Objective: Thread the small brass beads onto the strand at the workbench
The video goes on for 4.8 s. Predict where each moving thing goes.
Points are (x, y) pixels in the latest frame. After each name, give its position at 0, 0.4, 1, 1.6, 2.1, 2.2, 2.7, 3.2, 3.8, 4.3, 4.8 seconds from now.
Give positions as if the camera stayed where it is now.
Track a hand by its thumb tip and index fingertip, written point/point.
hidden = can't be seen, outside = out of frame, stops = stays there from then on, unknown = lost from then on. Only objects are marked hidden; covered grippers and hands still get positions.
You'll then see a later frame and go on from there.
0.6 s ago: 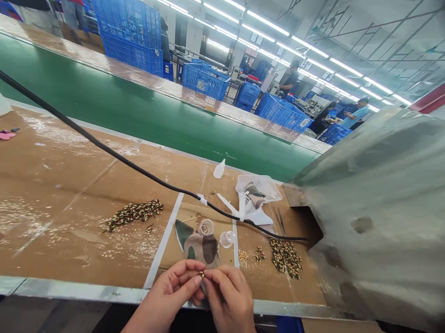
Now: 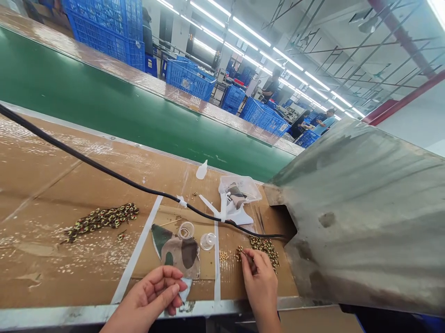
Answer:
left hand: (182, 280)/(182, 278) (182, 283)/(182, 280) (189, 284)/(189, 291) (187, 284)/(184, 291) (184, 279)/(183, 289) (183, 278)/(184, 287) (184, 280)/(186, 287) (183, 281)/(184, 290) (183, 278)/(186, 280) (183, 281)/(184, 288) (115, 241)/(123, 240)
right hand: (243, 256)/(241, 255) (231, 257)/(228, 260) (195, 283)/(191, 288) (190, 288)/(184, 290) (189, 286)/(183, 288) (189, 285)/(183, 287) (190, 285)/(183, 288) (190, 284)/(183, 290) (191, 278)/(187, 285) (187, 283)/(186, 289) (212, 264)/(210, 264)

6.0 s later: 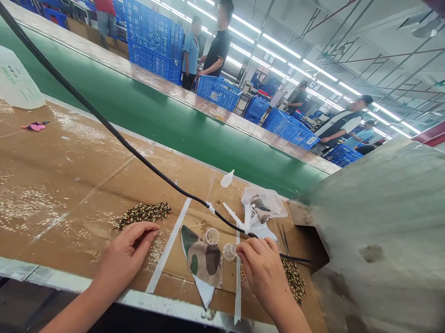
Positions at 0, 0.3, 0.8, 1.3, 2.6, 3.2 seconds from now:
small dark and brass bead piece: hidden (189, 262) (201, 279) (201, 283) (200, 279) (202, 284)
left hand: (157, 234)/(158, 232) (190, 262)/(188, 259) (204, 281)/(198, 277) (205, 283)/(198, 281) (204, 281)/(198, 279) (207, 283)/(202, 284)
right hand: (241, 248)/(239, 256) (238, 262)/(234, 264) (211, 279)/(208, 284) (210, 281)/(206, 289) (212, 290)/(201, 280) (213, 288)/(207, 292)

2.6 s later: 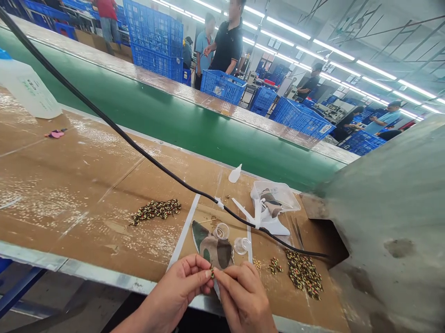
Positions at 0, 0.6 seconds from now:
right hand: (225, 282)/(213, 273) (225, 281)/(220, 284)

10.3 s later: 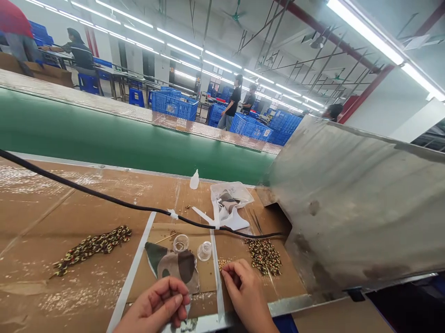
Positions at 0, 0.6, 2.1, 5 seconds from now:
pile of dark and brass beads: (93, 247) (93, 247) (93, 247) (116, 251)
left hand: (185, 294)/(186, 296) (187, 295)/(188, 298) (191, 290)/(192, 302) (103, 276)/(108, 249)
right hand: (227, 272)/(222, 277) (225, 273)/(220, 278) (196, 301)/(191, 302) unknown

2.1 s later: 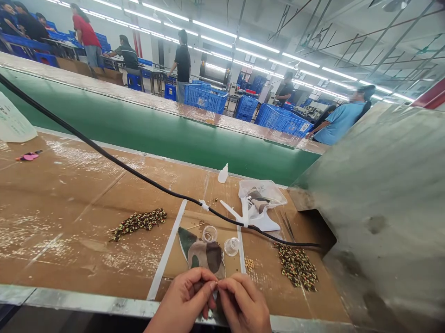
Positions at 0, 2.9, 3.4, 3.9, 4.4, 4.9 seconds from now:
pile of dark and brass beads: (139, 222) (156, 228) stops
left hand: (220, 280)/(220, 291) (146, 247)/(149, 224) (135, 255)/(145, 258) (138, 254)/(143, 248) (214, 273)/(215, 279) (213, 273)/(216, 278)

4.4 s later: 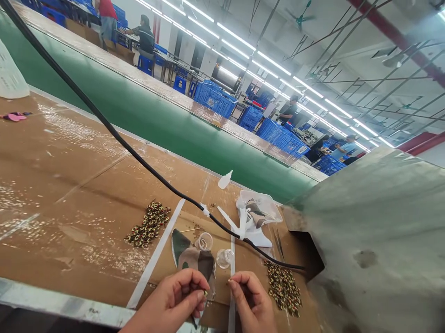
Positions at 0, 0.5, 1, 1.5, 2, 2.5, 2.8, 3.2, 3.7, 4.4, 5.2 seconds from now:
small dark and brass bead piece: (206, 293) (202, 290) (206, 287) (205, 288) (203, 284) (203, 278) (202, 278) (201, 277) (201, 279) (204, 285) (202, 284)
left hand: (211, 287)/(208, 293) (209, 287)/(209, 291) (209, 285)/(207, 292) (209, 284)/(205, 294) (208, 278)/(206, 288) (205, 275)/(205, 282) (204, 275)/(204, 283) (202, 274)/(204, 277) (204, 276)/(206, 282) (207, 284)/(205, 283) (207, 283)/(203, 284)
right hand: (234, 281)/(230, 285) (220, 284)/(217, 289) (212, 288)/(208, 294) (211, 294)/(206, 296) (212, 292)/(204, 287) (211, 286)/(202, 282) (210, 285)/(201, 282) (209, 284)/(201, 280) (209, 283)/(201, 285) (225, 277)/(221, 281) (244, 259)/(238, 266)

